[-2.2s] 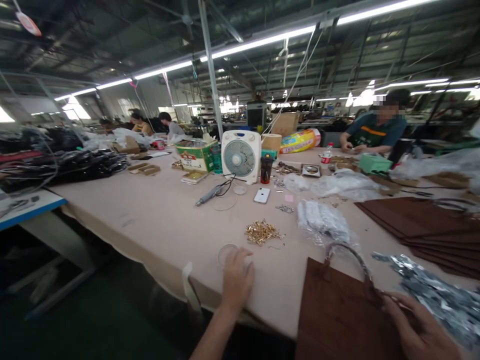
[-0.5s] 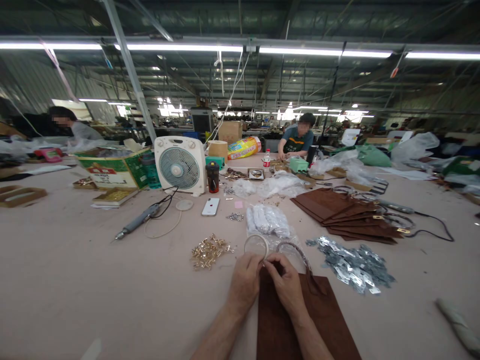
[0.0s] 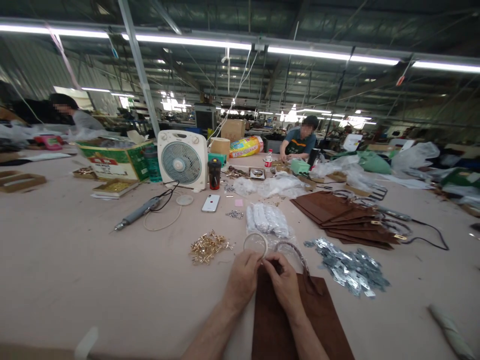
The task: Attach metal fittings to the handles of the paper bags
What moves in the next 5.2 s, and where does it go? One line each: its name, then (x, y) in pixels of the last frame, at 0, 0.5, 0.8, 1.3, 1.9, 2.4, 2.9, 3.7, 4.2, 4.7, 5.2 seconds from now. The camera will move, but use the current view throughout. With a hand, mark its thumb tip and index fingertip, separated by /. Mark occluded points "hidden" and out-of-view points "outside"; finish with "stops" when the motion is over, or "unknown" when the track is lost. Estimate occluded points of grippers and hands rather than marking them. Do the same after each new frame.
thin white tape roll: (255, 247) (257, 247) (256, 247) (257, 247) (250, 249) (253, 257) hidden hidden (192, 242) (168, 260) (144, 277)
left hand: (259, 263)/(264, 258) (259, 263)/(267, 256) (260, 262)/(267, 252) (261, 262)/(267, 252) (259, 261)/(267, 251) (270, 257)/(271, 267) (261, 261)/(259, 269) (259, 268)/(255, 276) (208, 250)/(216, 240) (170, 269)/(178, 248) (262, 264)/(261, 266)
right hand: (265, 261)/(266, 262) (267, 259)/(268, 257) (267, 257)/(264, 257) (269, 257)/(268, 263) (272, 260)/(270, 262) (281, 257)/(280, 260) (267, 268)/(265, 260) (264, 269)/(262, 274) (305, 254)/(305, 256) (291, 252)/(288, 254) (298, 252)/(297, 254)

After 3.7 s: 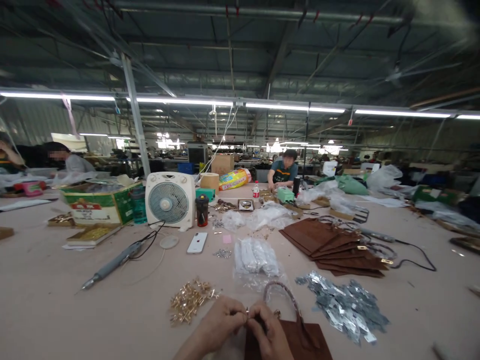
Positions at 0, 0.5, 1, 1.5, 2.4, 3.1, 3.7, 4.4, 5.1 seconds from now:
thin white tape roll: hidden (170, 296) (144, 319) (117, 343) stops
gold letter emblem fitting: hidden (244, 315) (244, 315) (244, 315) (270, 292) (270, 293) (270, 292) (265, 290) (273, 292)
left hand: (243, 320)/(238, 333) (186, 304)/(196, 290) (142, 336)/(153, 305) (248, 315)/(248, 318) (268, 291)/(267, 292) (268, 291)/(267, 292) (266, 288)/(265, 292) (266, 292)/(266, 290) (271, 293)/(269, 295)
right hand: (248, 322)/(247, 329) (290, 296)/(293, 299) (277, 295)/(275, 298) (284, 295)/(284, 296) (279, 292)/(276, 286) (275, 292)/(275, 292) (282, 288)/(282, 284) (268, 294)/(266, 288) (275, 289)/(271, 294)

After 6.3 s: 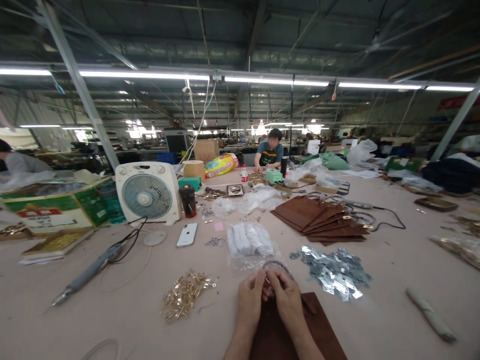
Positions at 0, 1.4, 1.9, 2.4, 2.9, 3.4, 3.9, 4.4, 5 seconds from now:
gold letter emblem fitting: (266, 275) (269, 268) (268, 269) (267, 272) (268, 274) (269, 275) (268, 272) (271, 278) (298, 298)
left hand: (265, 270)/(271, 282) (270, 275)/(265, 266) (267, 274)/(267, 271) (265, 275)/(267, 273) (265, 275)/(266, 272) (266, 275)/(266, 273) (265, 276)/(266, 273) (266, 281)/(265, 272) (279, 299)/(281, 297)
right hand: (270, 273)/(266, 278) (272, 270)/(267, 267) (271, 271)/(266, 273) (271, 273)/(268, 270) (271, 274)/(268, 272) (271, 276)/(269, 276) (273, 275)/(270, 269) (279, 274)/(274, 268) (304, 303)/(298, 290)

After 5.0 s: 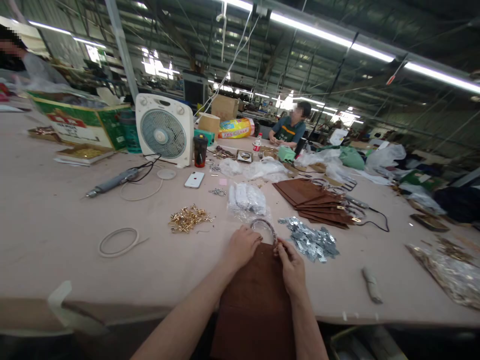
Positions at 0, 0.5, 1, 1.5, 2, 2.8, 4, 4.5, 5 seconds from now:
brown bag with curved handle: (255, 302) (259, 300) (264, 292) (262, 276) (260, 279) (258, 280) (262, 282) stops
gold letter emblem fitting: (276, 244) (277, 245) (282, 241) (285, 235) (275, 243) stops
left hand: (261, 241)/(263, 240) (248, 240)/(249, 239) (254, 234)/(254, 237) (260, 236)/(265, 238) stops
right hand: (280, 247)/(278, 240) (280, 248)/(277, 240) (283, 245)/(281, 239) (285, 239)/(284, 233) (280, 246)/(278, 239) (277, 249)/(274, 238) (278, 249)/(272, 238) (276, 247)/(272, 238) (274, 248)/(269, 242)

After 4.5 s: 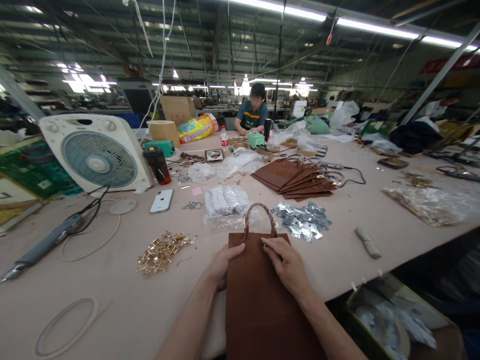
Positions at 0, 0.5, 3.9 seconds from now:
brown bag with curved handle: (266, 297) (266, 295) (241, 244)
gold letter emblem fitting: (263, 246) (263, 247) (248, 243)
left hand: (247, 247)/(253, 243) (248, 246)/(253, 240) (216, 227)/(221, 226)
right hand: (268, 249)/(261, 241) (266, 251)/(259, 245) (260, 241)/(256, 229)

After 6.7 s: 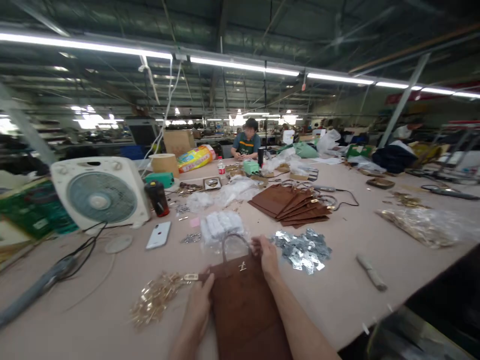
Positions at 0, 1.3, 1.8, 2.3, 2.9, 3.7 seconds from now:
brown bag with curved handle: (247, 308) (254, 297) (253, 312) (252, 332) (245, 336) (255, 316)
gold letter emblem fitting: (242, 266) (251, 289) (247, 288) (244, 287) hidden hidden
small gold handle fitting: hidden hidden (164, 298) (183, 274) (235, 275) (224, 273)
left hand: (213, 275)/(212, 266) (216, 286)/(218, 285) unknown
right hand: (264, 236)/(252, 241) (171, 297)/(163, 298) (165, 305)/(163, 307) (175, 277)/(174, 276) (236, 279)/(235, 273) (226, 279)/(222, 271)

